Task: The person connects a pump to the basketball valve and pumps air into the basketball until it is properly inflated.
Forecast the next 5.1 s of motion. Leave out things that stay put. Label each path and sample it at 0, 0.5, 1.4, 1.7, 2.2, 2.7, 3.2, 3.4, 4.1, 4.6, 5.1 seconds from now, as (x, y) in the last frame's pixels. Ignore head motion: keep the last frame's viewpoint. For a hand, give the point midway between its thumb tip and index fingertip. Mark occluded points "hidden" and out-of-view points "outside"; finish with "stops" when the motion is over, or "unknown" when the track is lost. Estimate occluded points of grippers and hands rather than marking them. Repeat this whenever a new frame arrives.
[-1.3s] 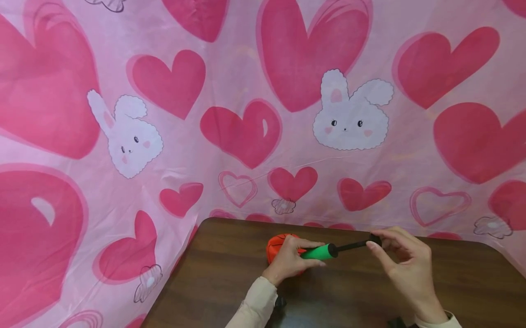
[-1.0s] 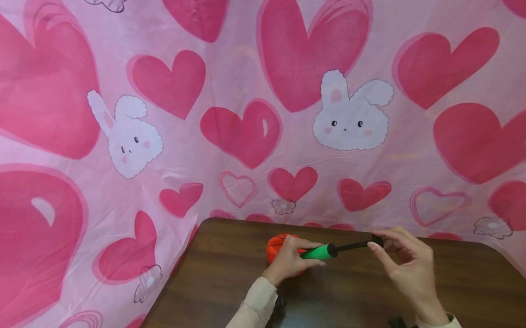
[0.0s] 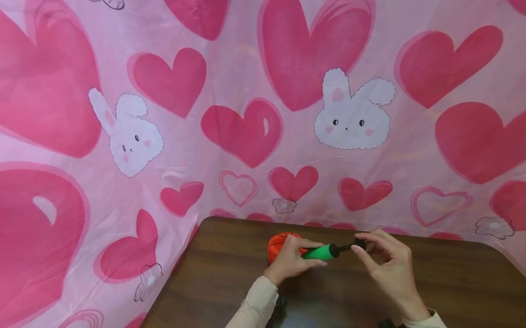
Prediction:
right hand: (356, 246) (377, 242) (346, 250) (370, 243) (351, 248) (351, 249) (375, 244) (365, 245) (344, 250) (363, 245) (371, 242)

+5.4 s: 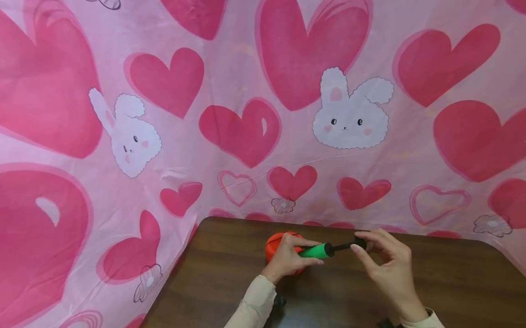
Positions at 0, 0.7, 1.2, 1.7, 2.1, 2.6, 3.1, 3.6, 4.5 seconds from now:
right hand: (355, 245) (344, 248) (370, 242) (354, 245) (341, 248) (360, 244) (368, 242) (344, 249) (368, 242)

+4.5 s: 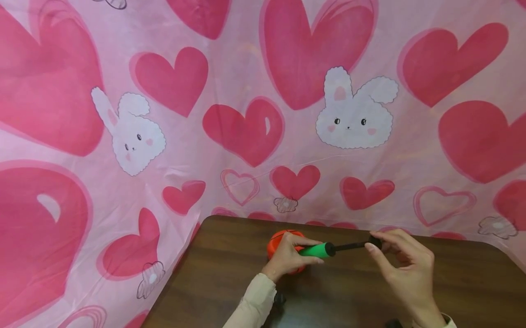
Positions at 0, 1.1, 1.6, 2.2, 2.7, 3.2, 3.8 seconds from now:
right hand: (370, 243) (343, 250) (368, 244) (356, 247) (343, 249) (366, 244) (349, 250)

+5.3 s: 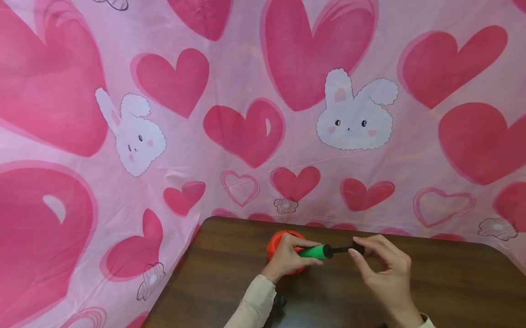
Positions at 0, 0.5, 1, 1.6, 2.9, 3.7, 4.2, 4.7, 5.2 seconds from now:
right hand: (353, 250) (343, 252) (367, 246) (343, 252) (347, 251) (365, 247) (361, 248) (339, 252) (355, 248)

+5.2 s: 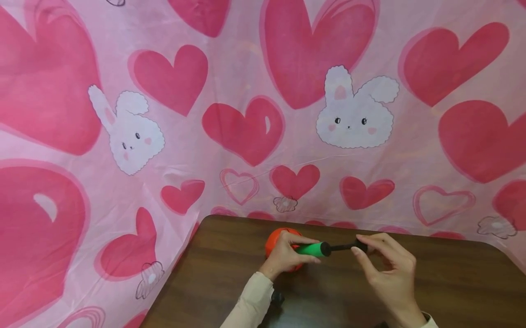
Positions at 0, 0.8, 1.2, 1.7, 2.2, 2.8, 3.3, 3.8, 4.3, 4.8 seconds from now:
right hand: (355, 246) (354, 247) (338, 251) (351, 248) (362, 246) (337, 252) (355, 247) (348, 250) (336, 254) (359, 248)

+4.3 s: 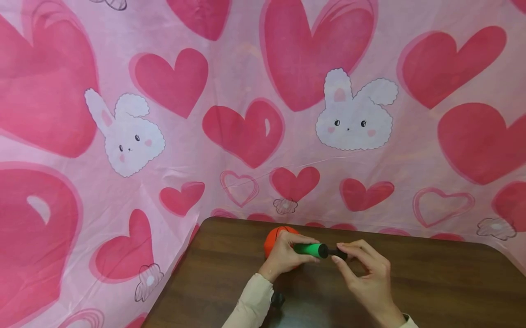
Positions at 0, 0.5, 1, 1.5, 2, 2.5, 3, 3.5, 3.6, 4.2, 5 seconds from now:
right hand: (336, 256) (359, 250) (356, 252) (335, 255) (351, 250) (356, 251) (333, 256) (331, 256) (332, 257) (358, 251) (332, 254)

